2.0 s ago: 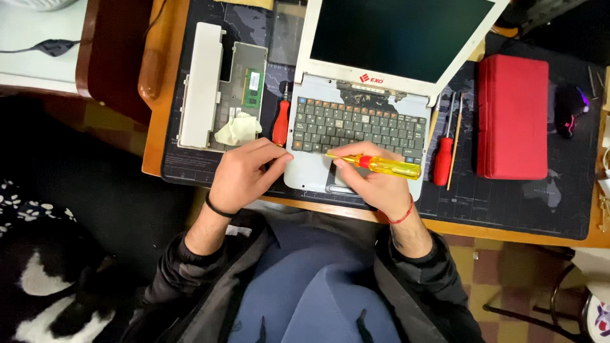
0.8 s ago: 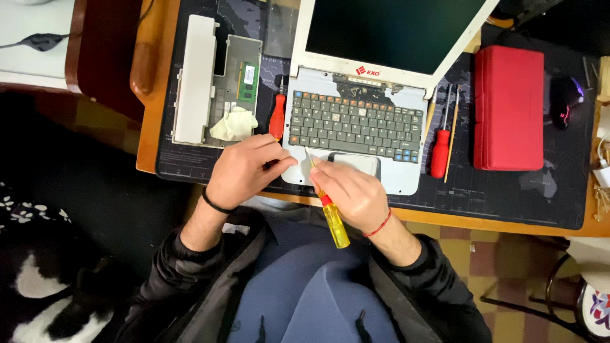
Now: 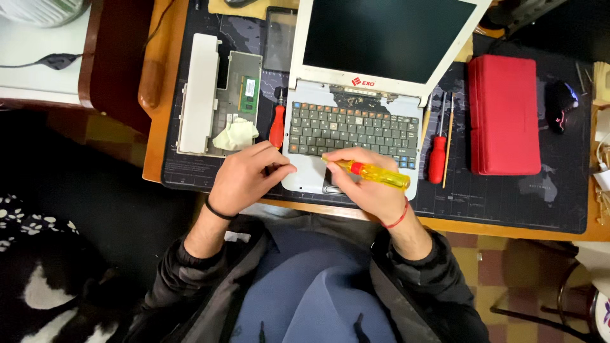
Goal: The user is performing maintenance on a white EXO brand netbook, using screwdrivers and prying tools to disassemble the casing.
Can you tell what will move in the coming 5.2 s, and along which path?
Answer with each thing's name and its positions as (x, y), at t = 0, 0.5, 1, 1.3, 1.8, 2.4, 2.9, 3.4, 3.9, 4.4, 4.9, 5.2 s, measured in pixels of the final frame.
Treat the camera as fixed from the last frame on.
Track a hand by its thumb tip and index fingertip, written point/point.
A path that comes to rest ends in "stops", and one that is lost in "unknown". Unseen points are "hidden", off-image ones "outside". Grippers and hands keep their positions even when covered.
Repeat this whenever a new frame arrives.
yellow-handled screwdriver with red band: (366, 171) (403, 180) (424, 182) (427, 181) (419, 184) (385, 208) (377, 213) (430, 189) (458, 159) (449, 155) (424, 157) (441, 156)
left hand: (288, 165)/(286, 165) (290, 165)/(287, 163) (296, 162)/(295, 161) (307, 164)/(310, 158) (306, 166)/(310, 155) (306, 166)/(311, 151) (306, 166)/(311, 152) (305, 167)/(309, 152) (305, 165)/(306, 153) stops
right hand: (331, 164)/(327, 159) (369, 167)/(367, 165) (386, 168)/(387, 165) (391, 166)/(390, 164) (384, 172)/(383, 170) (367, 186)/(366, 180) (364, 190)/(366, 183) (395, 173)/(394, 171) (424, 160)/(418, 157) (416, 158)/(414, 155) (405, 161)/(404, 158) (405, 161)/(405, 159)

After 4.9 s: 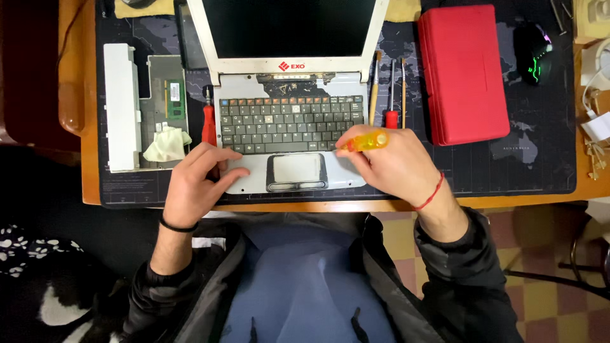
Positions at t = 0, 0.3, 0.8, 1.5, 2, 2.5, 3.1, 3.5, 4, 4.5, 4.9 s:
yellow-handled screwdriver with red band: (362, 143) (385, 138) (364, 160) (381, 152) (380, 151) (353, 208) (352, 212) (384, 177) (373, 191) (434, 158) (412, 179)
right hand: (343, 150)/(342, 148) (348, 149)/(349, 147) (346, 159)/(339, 155) (348, 152)/(348, 150) (348, 153)/(348, 152) (342, 187)/(338, 177) (340, 193)/(337, 182) (356, 165)/(348, 159) (345, 173)/(346, 171) (391, 148)/(395, 138) (378, 168)/(375, 167)

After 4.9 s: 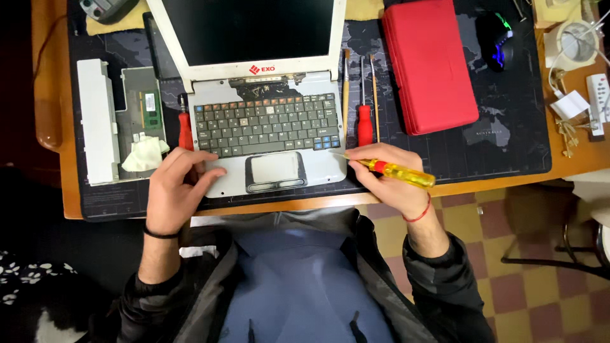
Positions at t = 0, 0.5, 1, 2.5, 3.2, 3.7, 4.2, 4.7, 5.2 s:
yellow-handled screwdriver with red band: (384, 168) (366, 123) (356, 141) (363, 154) (397, 109) (392, 109) (337, 104) (394, 97) (389, 105)
right hand: (351, 161)/(347, 159) (342, 141)/(341, 135) (330, 150)/(328, 147) (331, 156)/(330, 157) (364, 116)/(364, 116) (359, 115)/(360, 113) (337, 115)/(348, 117) (359, 110)/(358, 111) (363, 110)/(358, 98)

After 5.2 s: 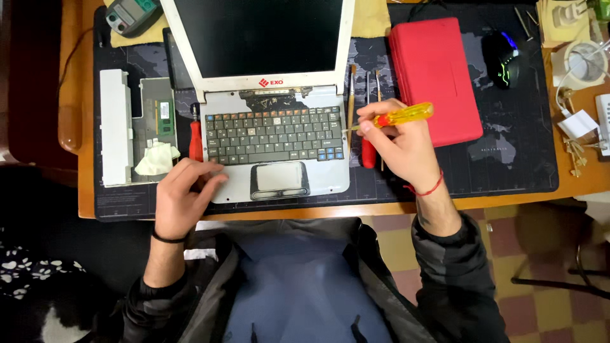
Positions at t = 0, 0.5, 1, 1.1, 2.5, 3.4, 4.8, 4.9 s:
yellow-handled screwdriver with red band: (390, 119) (391, 105) (387, 98) (387, 98) (354, 112) (404, 121) (381, 137) (377, 131)
right hand: (365, 123)/(360, 111) (373, 110)/(376, 101) (369, 103)/(370, 96) (369, 103)/(370, 96) (342, 119)/(345, 115) (399, 118)/(402, 111) (363, 140)/(370, 133) (353, 135)/(367, 131)

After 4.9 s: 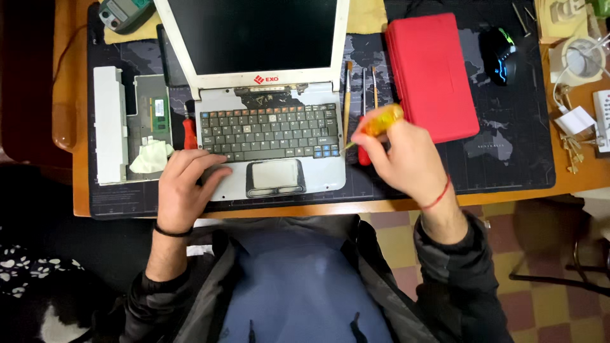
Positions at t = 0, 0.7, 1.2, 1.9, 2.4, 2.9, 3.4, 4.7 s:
yellow-handled screwdriver with red band: (374, 129) (382, 125) (365, 132) (367, 123) (361, 128) (389, 125) (378, 131) (371, 148)
right hand: (350, 132)/(364, 128) (364, 129)/(367, 116) (347, 138)/(350, 132) (351, 133)/(349, 123) (345, 138)/(350, 132) (377, 126)/(383, 119) (354, 135)/(362, 124) (344, 147)/(356, 143)

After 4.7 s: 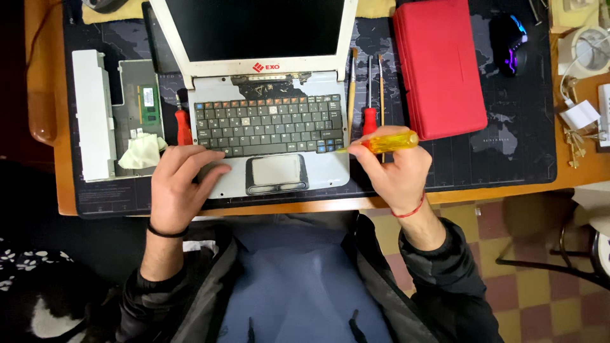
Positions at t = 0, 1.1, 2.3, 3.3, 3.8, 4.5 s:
yellow-handled screwdriver with red band: (377, 145) (349, 188) (379, 175) (383, 144) (352, 168) (346, 169)
right hand: (350, 143)/(362, 139) (327, 178)/(337, 175) (365, 164)/(370, 167) (362, 137)/(370, 141) (331, 161)/(340, 161) (324, 164)/(332, 159)

